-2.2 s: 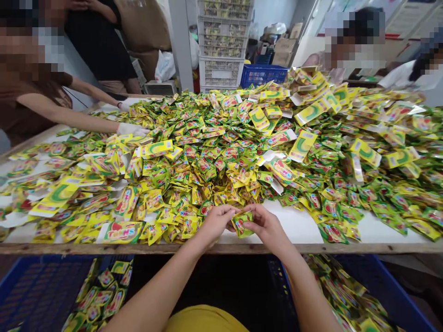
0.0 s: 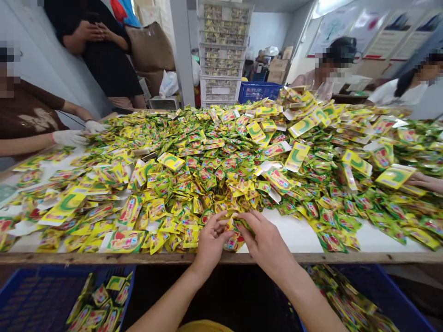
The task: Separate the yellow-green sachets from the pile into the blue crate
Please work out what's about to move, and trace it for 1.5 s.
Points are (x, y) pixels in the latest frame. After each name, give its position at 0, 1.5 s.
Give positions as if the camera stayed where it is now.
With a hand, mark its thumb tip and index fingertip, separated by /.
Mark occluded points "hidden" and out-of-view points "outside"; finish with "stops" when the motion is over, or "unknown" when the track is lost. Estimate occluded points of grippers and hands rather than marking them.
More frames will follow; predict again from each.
yellow-green sachet: (239, 229) (225, 237)
left hand: (234, 231)/(227, 212) (223, 224)/(225, 219)
right hand: (243, 225)/(236, 219) (231, 223)/(229, 221)

